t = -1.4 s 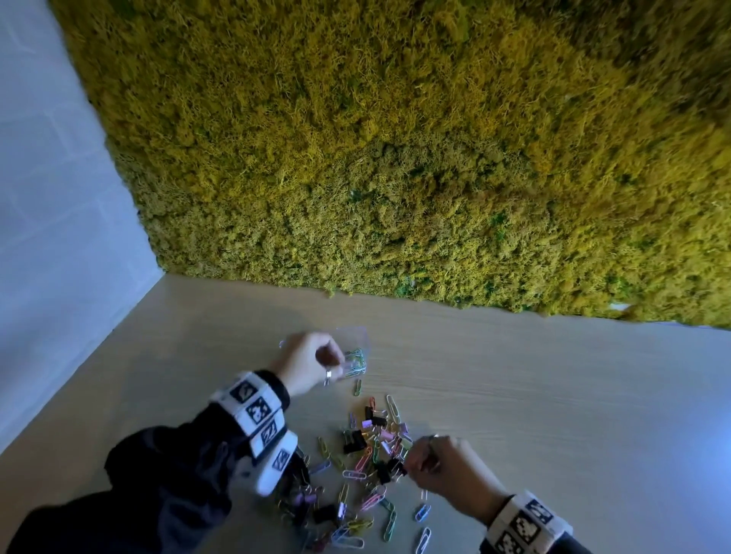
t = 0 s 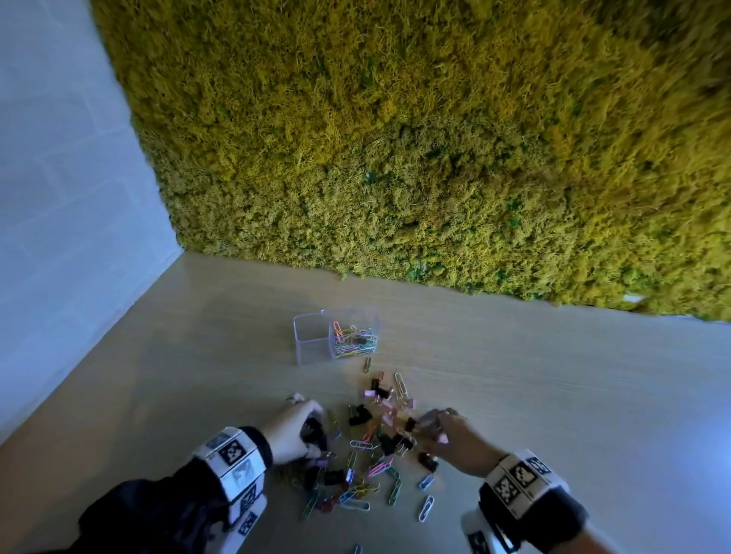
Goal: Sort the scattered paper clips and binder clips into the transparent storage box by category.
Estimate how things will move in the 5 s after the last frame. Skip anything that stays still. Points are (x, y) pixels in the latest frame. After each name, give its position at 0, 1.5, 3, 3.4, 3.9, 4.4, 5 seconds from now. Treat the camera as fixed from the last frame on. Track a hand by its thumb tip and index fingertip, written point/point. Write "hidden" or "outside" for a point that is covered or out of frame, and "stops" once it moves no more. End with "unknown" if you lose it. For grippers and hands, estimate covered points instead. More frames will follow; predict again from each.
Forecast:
left hand: (323, 448)/(324, 410) (275, 440)/(289, 440) (259, 431)/(267, 450) (271, 461)/(271, 458) (274, 368)/(279, 373) (347, 411)/(336, 428) (355, 449)/(355, 440)
right hand: (417, 438)/(415, 429) (307, 407)/(313, 392) (311, 445)/(320, 437) (313, 438)/(313, 434) (371, 379)/(364, 373) (376, 492)/(369, 438) (372, 450)/(372, 438)

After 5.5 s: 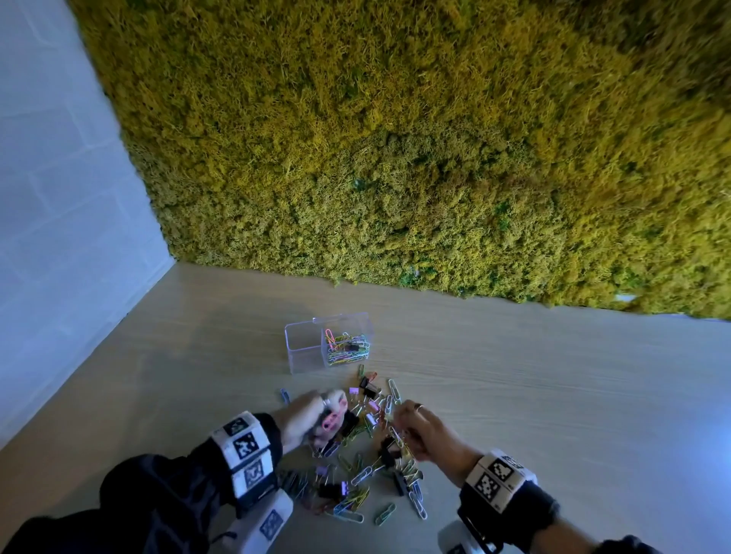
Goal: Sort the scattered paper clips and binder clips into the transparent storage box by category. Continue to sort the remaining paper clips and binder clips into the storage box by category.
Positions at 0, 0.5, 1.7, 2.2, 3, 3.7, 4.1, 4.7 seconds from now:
small black binder clip: (352, 347) (352, 347) (352, 347) hidden hidden hidden (350, 304) hidden
bunch of colored paper clips: (331, 420) hidden hidden (313, 342) (295, 351) (291, 349) hidden hidden
left hand: (337, 411)/(339, 415) (350, 421)/(354, 432) (345, 408)/(338, 412) (317, 313)/(319, 323) (311, 347)/(307, 347) (311, 347)/(307, 349) (310, 348)/(309, 334) (293, 338)/(290, 325)
right hand: (397, 416)/(396, 426) (352, 474)/(362, 465) (354, 480)/(365, 462) (386, 306)/(391, 328) (358, 343)/(353, 341) (373, 343)/(365, 332) (351, 300)/(352, 302) (321, 360)/(331, 373)

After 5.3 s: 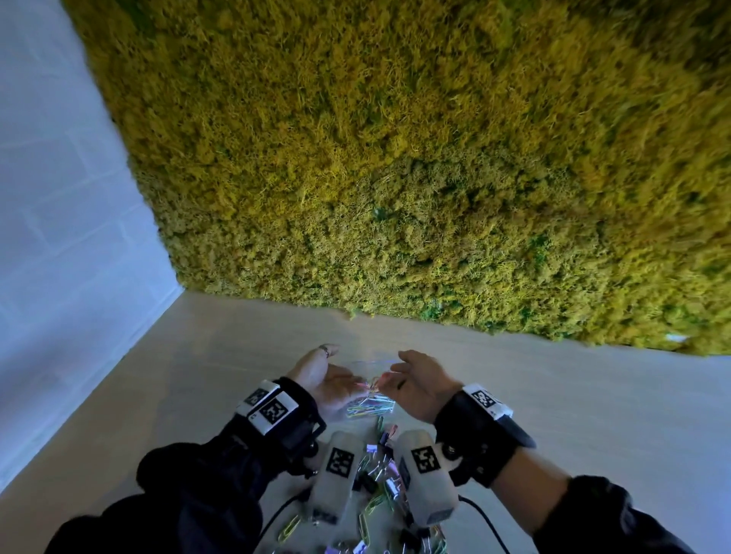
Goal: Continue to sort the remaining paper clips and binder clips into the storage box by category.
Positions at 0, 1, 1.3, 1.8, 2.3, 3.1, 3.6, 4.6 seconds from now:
left hand: (344, 349)/(362, 374) (330, 500)/(336, 466) (340, 484)/(340, 467) (306, 466)/(310, 464) (312, 487)/(313, 460) (337, 470)/(354, 456) (359, 469)/(366, 466) (322, 508)/(326, 504)
right hand: (396, 353)/(388, 363) (388, 477)/(389, 451) (354, 499)/(356, 470) (368, 475)/(362, 487) (396, 437)/(386, 424) (368, 461)/(368, 460) (407, 458)/(390, 461) (387, 497)/(386, 483)

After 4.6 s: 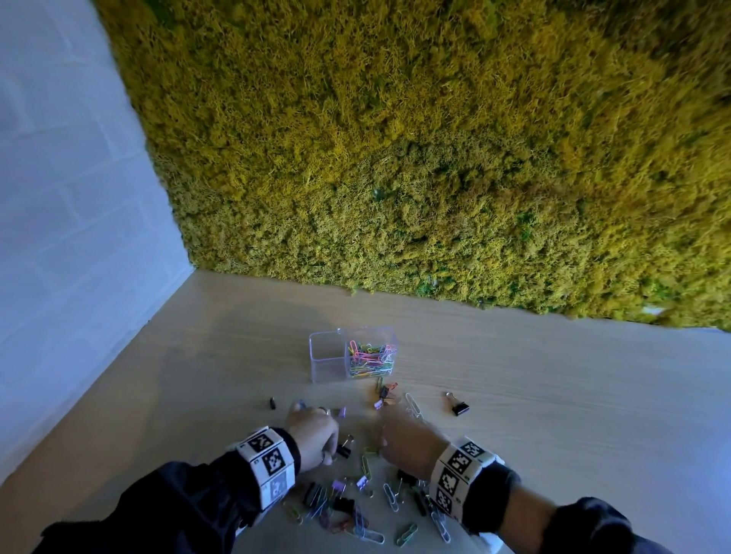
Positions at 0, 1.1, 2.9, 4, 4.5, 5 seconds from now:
bunch of mixed paper clips: hidden hidden hidden (266, 419) (367, 345) (371, 356)
left hand: (329, 451)/(332, 448) (273, 485)/(270, 453) (301, 487)/(297, 480) (281, 398)/(273, 409) (357, 312)/(368, 326) (341, 311)/(355, 318)
right hand: (386, 443)/(385, 433) (359, 455)/(378, 446) (318, 440)/(322, 444) (339, 428)/(336, 439) (412, 332)/(417, 333) (378, 322)/(372, 332)

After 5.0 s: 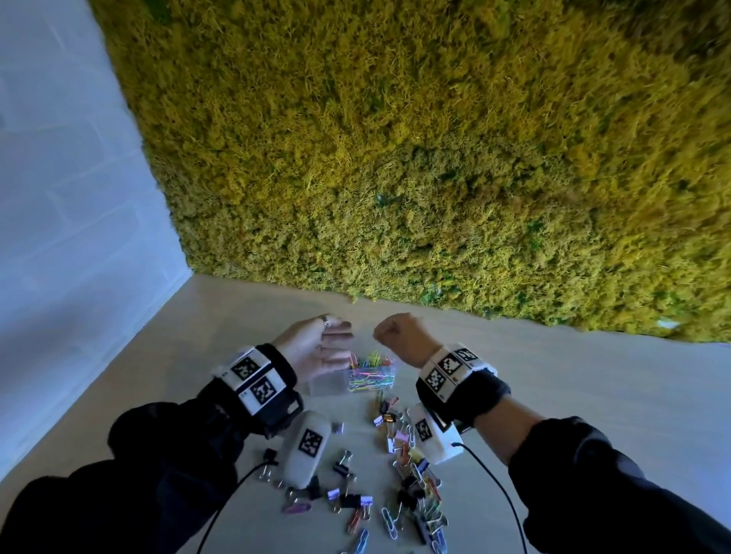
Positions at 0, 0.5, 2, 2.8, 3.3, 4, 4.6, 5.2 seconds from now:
black binder clip: hidden hidden (422, 531) (463, 484) (470, 484) stops
small bunch of paper clips: hidden hidden hidden (367, 537) (369, 538) (364, 512) (359, 488) hidden
small bunch of paper clips: hidden hidden hidden (433, 532) (446, 538) (455, 515) (463, 494) hidden
left hand: (341, 322)/(356, 329) (307, 509)/(320, 485) outside/(365, 533) (378, 547)/(371, 491) (385, 550)/(373, 505) (366, 522)/(372, 504) (371, 475)/(382, 486) (381, 489)/(378, 492)
right hand: (379, 333)/(373, 344) (386, 521)/(359, 504) (425, 533)/(443, 507) (461, 480)/(468, 471) (427, 551)/(431, 529) (417, 520)/(414, 511) (455, 474)/(460, 486) (398, 479)/(390, 489)

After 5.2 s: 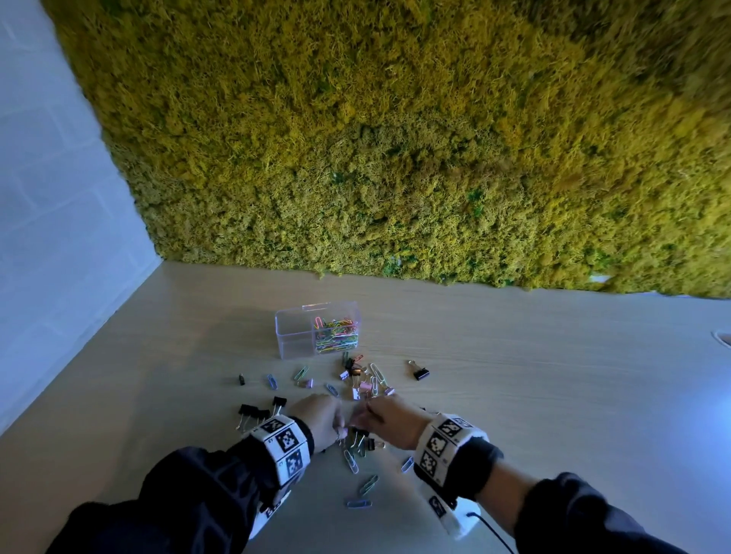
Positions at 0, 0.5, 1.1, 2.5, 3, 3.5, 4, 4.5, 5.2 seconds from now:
small bunch of paper clips: hidden hidden hidden hidden hidden (356, 452) (336, 375) (320, 308) (339, 327)
small bunch of paper clips: hidden hidden hidden hidden hidden (417, 402) (385, 351) (357, 306) (345, 332)
left hand: (346, 428)/(343, 430) (341, 430)/(345, 419) (353, 447)/(352, 437) unknown
right hand: (361, 417)/(355, 427) (370, 418)/(372, 413) (380, 446)/(376, 433) (358, 437)/(368, 429) (378, 431)/(381, 437) (409, 388)/(419, 389) (393, 350)/(387, 349) (346, 303)/(343, 298) (357, 291)/(355, 296)

